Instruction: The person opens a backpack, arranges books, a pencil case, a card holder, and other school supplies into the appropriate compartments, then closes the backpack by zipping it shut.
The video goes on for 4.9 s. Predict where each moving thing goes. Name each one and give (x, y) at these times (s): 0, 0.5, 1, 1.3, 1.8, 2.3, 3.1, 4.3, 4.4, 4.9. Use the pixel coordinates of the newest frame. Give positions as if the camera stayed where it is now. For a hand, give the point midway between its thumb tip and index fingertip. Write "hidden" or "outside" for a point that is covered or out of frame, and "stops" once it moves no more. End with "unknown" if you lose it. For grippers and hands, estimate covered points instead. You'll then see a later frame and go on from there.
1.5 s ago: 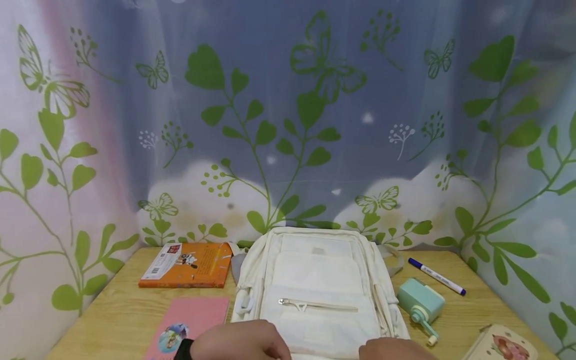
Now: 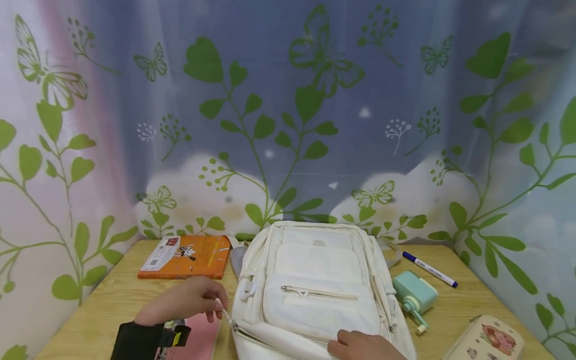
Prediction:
pink book: (196, 335) (196, 335) (196, 335) (196, 335) (196, 335) (196, 335) (196, 335) (183, 319) (179, 320) (169, 301)
left hand: (229, 299) (225, 281) (236, 277) (280, 295) (302, 290) (297, 259) (280, 265) (206, 333) (203, 330) (157, 286)
right hand: outside outside (341, 343) (347, 322) (349, 288) (354, 269) (333, 252) (332, 261) (333, 261) (335, 253)

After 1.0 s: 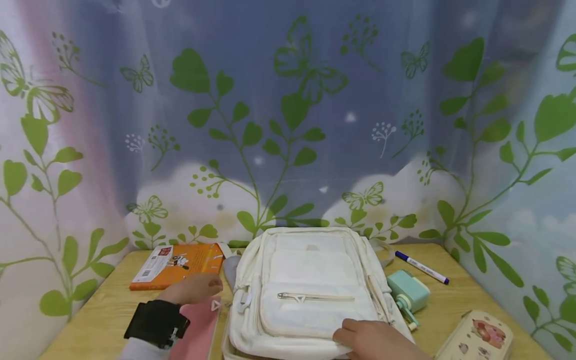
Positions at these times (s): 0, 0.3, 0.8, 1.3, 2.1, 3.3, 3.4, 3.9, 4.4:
pink book: (194, 330) (194, 330) (194, 330) (194, 330) (194, 330) (174, 329) (171, 329) (159, 311) hidden
left hand: (230, 284) (272, 300) (295, 294) (289, 264) (271, 269) (200, 342) (197, 340) (149, 297) unknown
right hand: (335, 346) (340, 324) (340, 290) (344, 270) (324, 255) (323, 264) (324, 264) (326, 256) (324, 250)

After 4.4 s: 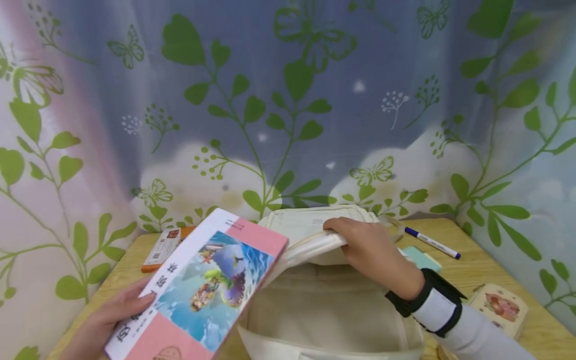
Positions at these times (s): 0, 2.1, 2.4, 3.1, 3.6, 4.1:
white backpack: (322, 280) (313, 267) (313, 265) (312, 275) (317, 276) (319, 273)
orange book: (167, 246) (167, 246) (167, 246) (167, 246) (184, 248) (186, 248)
right hand: (333, 232) (328, 244) (330, 244) (332, 244) (335, 249) (338, 252)

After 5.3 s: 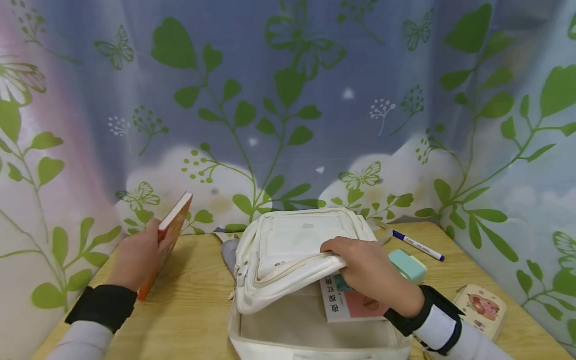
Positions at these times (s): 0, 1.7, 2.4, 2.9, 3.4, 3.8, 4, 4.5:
white backpack: (308, 278) (306, 263) (306, 264) (306, 265) (306, 266) (307, 265) (307, 265) (309, 270)
orange book: (167, 243) hidden hidden hidden (264, 308) (275, 297) (291, 292) (300, 298)
right hand: (328, 256) (324, 240) (325, 238) (329, 245) (330, 244) (331, 248) (331, 252) (329, 258)

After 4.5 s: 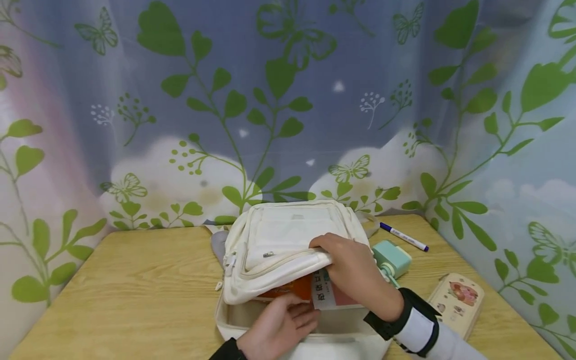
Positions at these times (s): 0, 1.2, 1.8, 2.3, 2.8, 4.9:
white backpack: (297, 262) (302, 281) (299, 276) (300, 277) (302, 277) (305, 277)
left hand: (305, 293) (226, 276) (213, 312) (234, 351) (242, 349) (246, 327)
right hand: (317, 250) (283, 272) unknown

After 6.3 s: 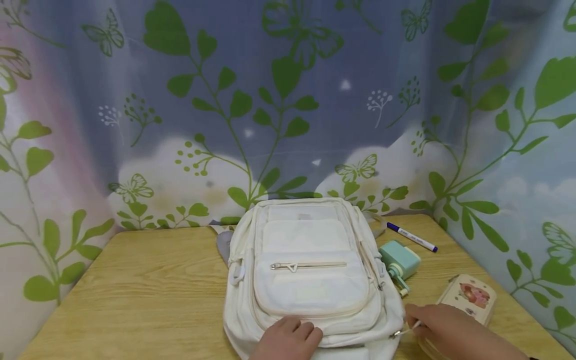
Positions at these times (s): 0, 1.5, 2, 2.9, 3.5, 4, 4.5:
left hand: (323, 344) (326, 276) (344, 264) unknown
right hand: (408, 323) (377, 285) (380, 284) (337, 345) (327, 321) (324, 316) (321, 322)

